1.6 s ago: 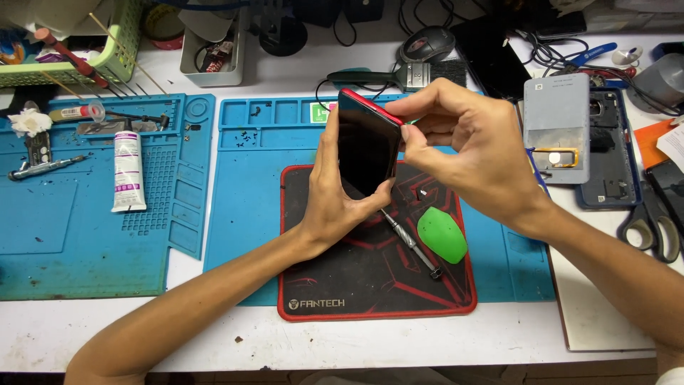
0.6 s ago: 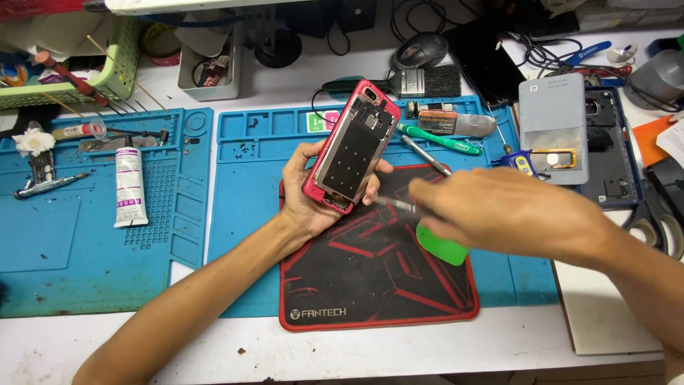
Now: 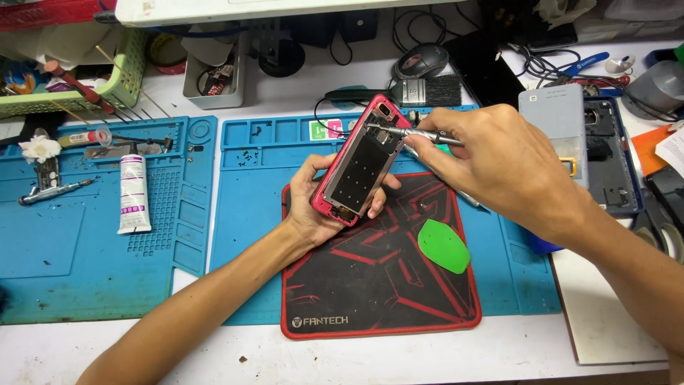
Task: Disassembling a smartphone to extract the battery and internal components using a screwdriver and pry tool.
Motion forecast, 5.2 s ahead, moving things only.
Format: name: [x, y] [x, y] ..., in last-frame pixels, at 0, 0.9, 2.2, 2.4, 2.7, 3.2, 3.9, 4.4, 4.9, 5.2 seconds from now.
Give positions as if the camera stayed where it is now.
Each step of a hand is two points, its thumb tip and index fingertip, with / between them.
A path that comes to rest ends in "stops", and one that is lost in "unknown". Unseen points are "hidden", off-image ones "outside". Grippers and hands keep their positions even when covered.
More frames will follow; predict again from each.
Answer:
smartphone body: [359, 160] [362, 163] [362, 168] [360, 168] [361, 169] [359, 167] [340, 156] stops
red phone back frame: [361, 159] [368, 162] [370, 166] [368, 166] [369, 167] [364, 167] [343, 157] stops
silver precision screwdriver: [419, 134] [420, 138] [422, 140] [430, 143] [430, 144] [424, 143] [406, 138] hidden hidden hidden
left hand: [337, 153]/[392, 156] [346, 160]/[384, 156] [357, 168]/[377, 133] [357, 169]/[374, 132] [355, 168]/[371, 132] [348, 163]/[373, 135] [312, 152]/[365, 144] [312, 157]/[368, 154] [312, 158]/[331, 132] [317, 164]/[336, 130]
right hand: [412, 143]/[420, 141] [415, 132]/[452, 166] [421, 123]/[453, 152] [416, 162]/[438, 122] [416, 156]/[437, 127] [409, 148]/[419, 137] [407, 142]/[390, 134] [404, 150]/[398, 143] [390, 150]/[384, 145] [384, 146]/[382, 150]

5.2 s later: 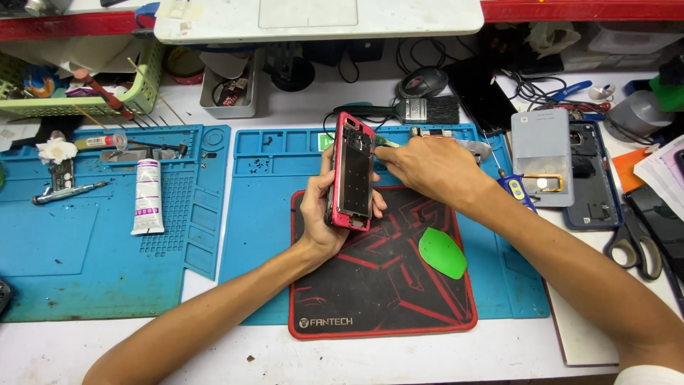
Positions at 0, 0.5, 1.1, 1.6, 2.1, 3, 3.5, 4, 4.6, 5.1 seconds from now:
smartphone body: [351, 171] [357, 176] [371, 181] [358, 181] [360, 183] [365, 189] stops
red phone back frame: [354, 171] [368, 174] [388, 179] [431, 167] [456, 235] stops
silver precision screwdriver: hidden hidden hidden hidden [424, 151] [429, 144] [428, 143] [431, 135] [427, 138] [426, 137]
white phone battery with yellow edges: hidden hidden hidden [360, 189] [362, 193] [367, 199] stops
phone motherboard: hidden hidden hidden [354, 143] [357, 145] [365, 150] stops
left hand: [330, 175]/[347, 145] [351, 183]/[348, 143] [373, 189]/[356, 139] [359, 189]/[341, 142] [359, 192]/[342, 141] [366, 200]/[349, 144] stops
right hand: [391, 160]/[388, 164] [369, 187]/[378, 139] [379, 181]/[379, 127] [431, 158]/[427, 117] [406, 166]/[392, 155] [397, 164]/[391, 164] [400, 162]/[392, 161] [392, 161]/[390, 164] [395, 161]/[393, 165] [390, 161]/[388, 161]

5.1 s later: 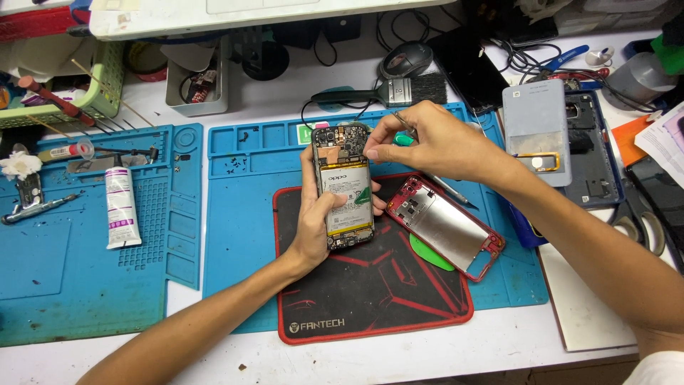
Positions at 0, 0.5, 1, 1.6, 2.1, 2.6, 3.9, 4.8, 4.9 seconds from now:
smartphone body: [345, 186] [346, 188] [345, 186] [352, 193] [352, 192] [351, 192] [356, 198] [352, 196] [351, 196]
silver precision screwdriver: [407, 125] [409, 126] [397, 137] [399, 137] [405, 129] [401, 133] [409, 122] [380, 159] [377, 163]
white phone battery with yellow edges: [347, 198] [348, 200] [349, 198] [354, 204] [354, 204] [354, 203] [360, 208] [354, 208] [353, 207]
phone motherboard: [341, 144] [343, 146] [339, 145] [345, 152] [350, 152] [347, 151] [348, 160] [341, 156] [339, 156]
left hand: [344, 196]/[326, 139] [346, 198]/[330, 142] [344, 199]/[329, 143] [353, 204]/[342, 146] [352, 203]/[341, 144] [349, 203]/[339, 142] [358, 206]/[343, 149] [350, 200]/[339, 147] [348, 201]/[331, 146]
right hand: [370, 154]/[368, 154] [371, 149]/[369, 152] [362, 158]/[352, 158] [366, 159]/[363, 168] [384, 144]/[373, 135] [370, 144]/[363, 142] [361, 147]/[358, 143] [362, 152]/[364, 150] [365, 154]/[367, 150]

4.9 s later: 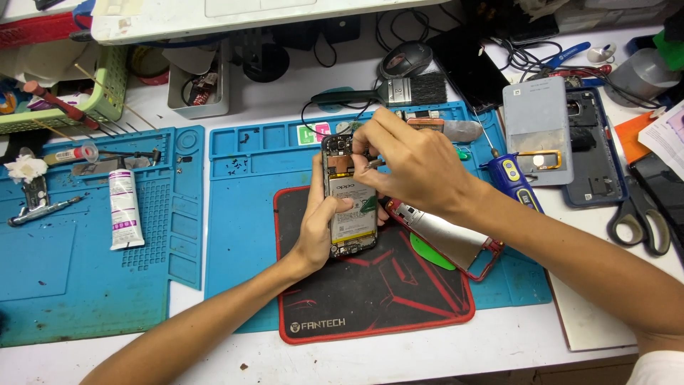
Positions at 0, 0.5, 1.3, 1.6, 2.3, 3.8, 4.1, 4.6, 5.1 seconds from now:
smartphone body: [351, 196] [350, 196] [320, 182] [321, 183] [352, 198] [357, 201] [358, 203] [358, 203] [325, 184]
silver precision screwdriver: [376, 163] [372, 178] [382, 142] [385, 137] [378, 168] [368, 166] [360, 182] [367, 170] [380, 140]
white phone battery with yellow edges: [353, 207] [352, 209] [326, 190] [326, 192] [354, 209] [359, 212] [359, 214] [360, 212] [330, 192]
phone motherboard: [339, 156] [336, 157] [302, 144] [304, 146] [341, 157] [349, 161] [347, 162] [348, 160] [310, 147]
left hand: [348, 201]/[331, 147] [347, 200]/[347, 152] [318, 180]/[315, 153] [319, 182]/[320, 155] [349, 199]/[354, 153] [356, 197]/[357, 154] [356, 200]/[351, 153] [356, 200]/[361, 159] [322, 179]/[319, 152]
right hand: [364, 154]/[366, 150] [358, 159]/[363, 158] [376, 151]/[376, 153] [375, 144]/[368, 143] [358, 149]/[356, 150] [359, 152]/[362, 152] [360, 158]/[365, 160] [362, 150]/[368, 154] [383, 146]/[375, 131]

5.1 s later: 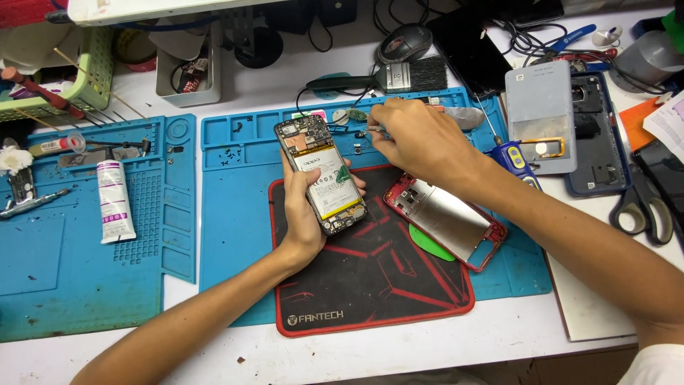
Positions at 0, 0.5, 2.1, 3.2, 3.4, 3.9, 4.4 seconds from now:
smartphone body: [321, 174] [323, 174] [323, 176] [330, 171] [329, 175] [333, 178] [332, 193]
silver precision screwdriver: [377, 128] [394, 110] [373, 103] outside outside [434, 174] [455, 160]
white phone battery with yellow edges: [326, 183] [328, 181] [329, 185] [333, 179] [333, 181] [334, 189] [335, 204]
phone motherboard: [305, 136] [306, 134] [306, 138] [320, 135] [317, 137] [327, 139] [327, 151]
green toothbrush: [402, 128] [398, 127] hidden [446, 145] stops
left hand: [318, 170]/[314, 141] [318, 169]/[314, 141] [318, 172]/[312, 144] [327, 172]/[321, 137] [322, 172]/[336, 154] [328, 184]/[331, 142] [305, 170]/[356, 171]
right hand: [381, 135]/[373, 119] [392, 130]/[397, 116] [363, 137]/[371, 134] outside outside [429, 192]/[408, 166] [458, 175]/[446, 154]

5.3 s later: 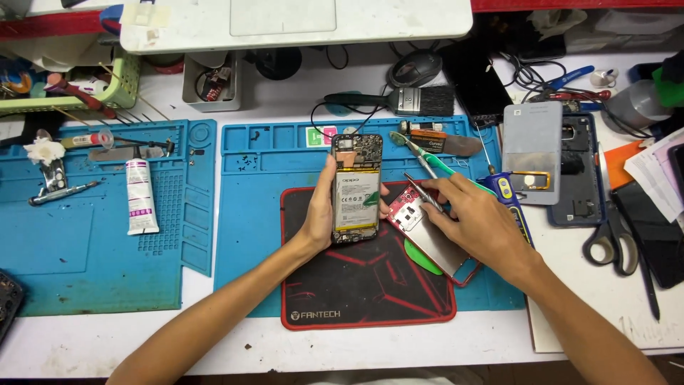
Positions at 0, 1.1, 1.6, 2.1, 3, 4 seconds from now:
smartphone body: [356, 189] [351, 193] [357, 197] [347, 193] [340, 203] [335, 194]
silver precision screwdriver: [430, 199] [406, 178] stops
white phone battery with yellow edges: [357, 200] [351, 202] [355, 207] [349, 203] [346, 217] [409, 191]
phone motherboard: [358, 153] [355, 156] [366, 162] [344, 157] [331, 175] [327, 159]
left hand: [328, 158]/[387, 184] [333, 158]/[380, 174] [346, 166]/[388, 181] [331, 169]/[375, 160] [324, 188]/[368, 190] [311, 164]/[364, 171]
right hand: [429, 209]/[424, 186] [370, 211]/[373, 201] [376, 212]/[387, 211] [372, 213]/[379, 204] [365, 214]/[369, 227] [420, 194]/[425, 158]

